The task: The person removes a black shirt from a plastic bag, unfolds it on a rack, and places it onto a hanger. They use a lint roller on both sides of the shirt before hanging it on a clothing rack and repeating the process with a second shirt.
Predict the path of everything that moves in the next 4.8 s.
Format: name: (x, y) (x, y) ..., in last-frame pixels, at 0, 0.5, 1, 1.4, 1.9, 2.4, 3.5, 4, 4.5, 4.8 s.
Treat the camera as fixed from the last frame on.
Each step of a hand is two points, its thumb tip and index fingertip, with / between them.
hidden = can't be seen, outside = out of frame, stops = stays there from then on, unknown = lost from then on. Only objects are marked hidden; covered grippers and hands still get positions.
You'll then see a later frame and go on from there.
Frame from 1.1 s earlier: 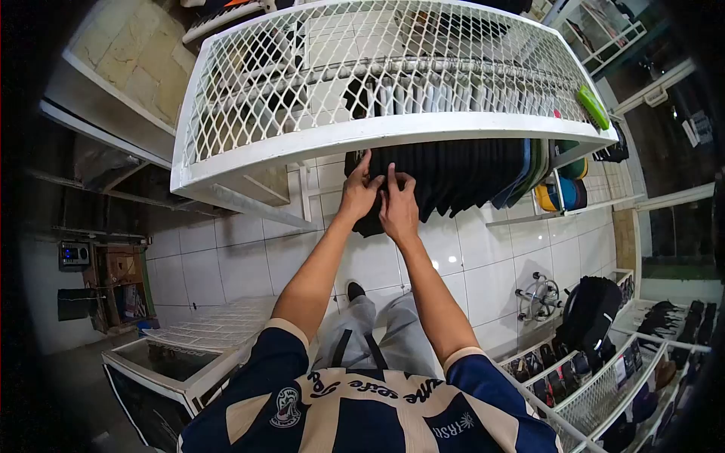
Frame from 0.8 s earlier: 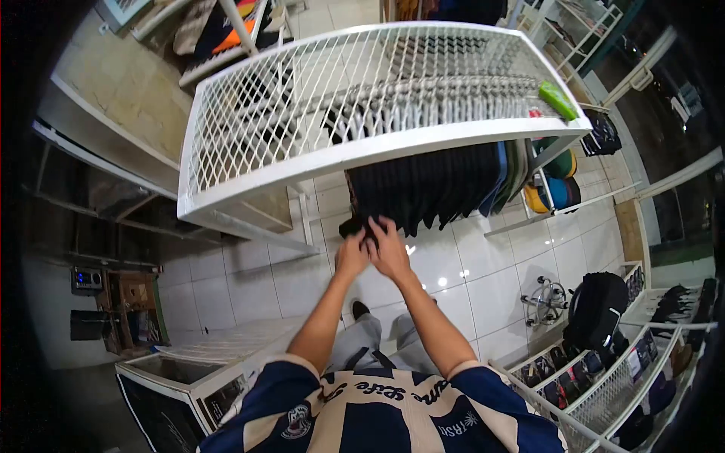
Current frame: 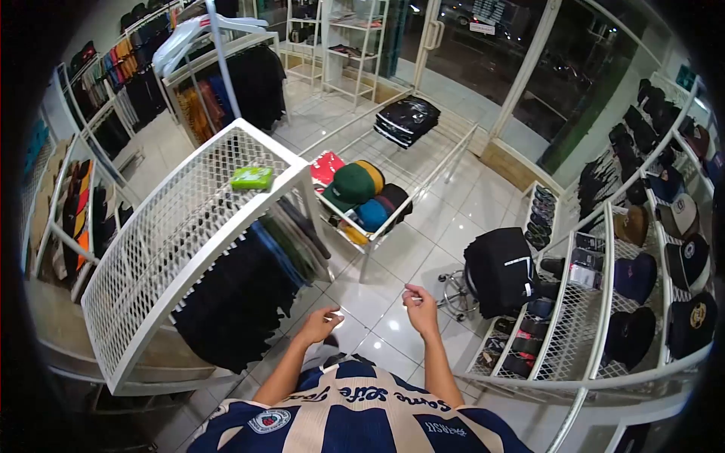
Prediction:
black plastic mailer bag with white logo: (408, 116) (408, 116) (408, 116) (408, 116) (410, 113) (412, 109) (396, 101) (339, 107) (232, 240) (186, 306)
left hand: (341, 319)/(338, 310) (382, 243)/(379, 242) (406, 155)/(402, 156) (422, 139)/(418, 140) (417, 133)/(413, 133) (413, 121)/(409, 121) (383, 84)/(384, 77) (330, 75)/(325, 75) (171, 279)/(172, 277) (142, 359)/(147, 355)
right hand: (406, 296)/(408, 285) (418, 243)/(416, 237) (426, 160)/(424, 160) (423, 140)/(421, 142) (414, 122)/(418, 130) (416, 109)/(419, 112) (420, 104)/(417, 95) (390, 96)/(388, 92) (303, 168)/(305, 160) (222, 234)/(225, 224)

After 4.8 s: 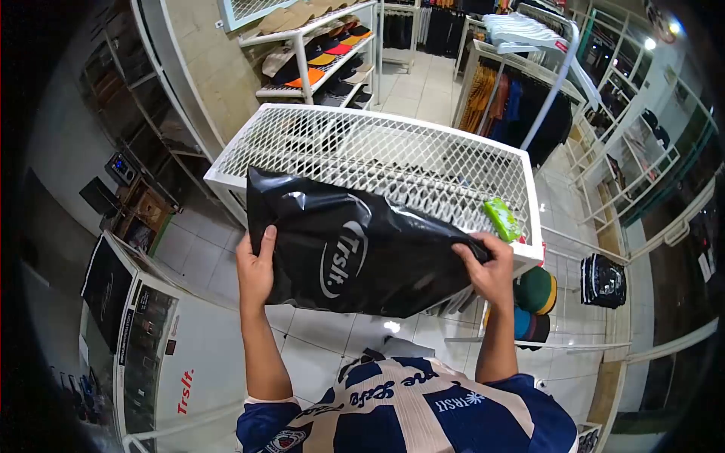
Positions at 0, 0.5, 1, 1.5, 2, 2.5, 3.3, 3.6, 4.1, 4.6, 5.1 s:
black plastic mailer bag with white logo: (360, 247) (336, 152) (343, 151) (336, 151) (334, 153) (312, 160) (230, 203) (184, 227) (121, 253) (102, 287) (118, 294)
folded black shirt with white graphic: hidden hidden hidden hidden hidden (414, 173) (375, 163) stops
left hand: (271, 226)/(278, 225) (269, 113)/(271, 117) (270, 155)/(265, 154) (265, 148)/(266, 148) (260, 145)/(263, 142) (234, 151)/(237, 147) (228, 284)/(218, 279) (168, 264)/(154, 259) (111, 289)/(109, 284) (68, 298)/(76, 298) (90, 303)/(92, 311)
right hand: (455, 248)/(464, 242) (394, 105)/(407, 109) (399, 163)/(413, 173) (401, 178)/(396, 176) (390, 176)/(398, 179) (454, 172)/(472, 172) (232, 210)/(235, 204) (189, 239)/(179, 227) (129, 209)/(126, 207) (92, 227)/(97, 230) (106, 249)/(111, 242)

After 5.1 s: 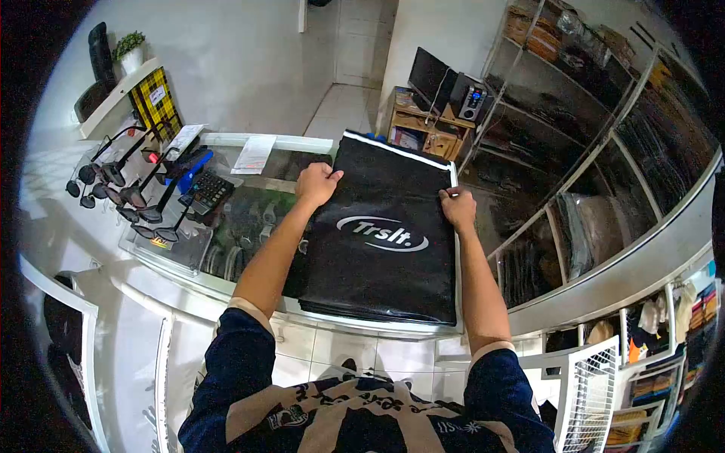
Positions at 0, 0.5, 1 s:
left hand: (342, 172)/(329, 178) (333, 209)/(316, 195) (325, 288)/(322, 262)
right hand: (440, 191)/(450, 194) (455, 217)/(468, 211) (420, 301)/(442, 277)

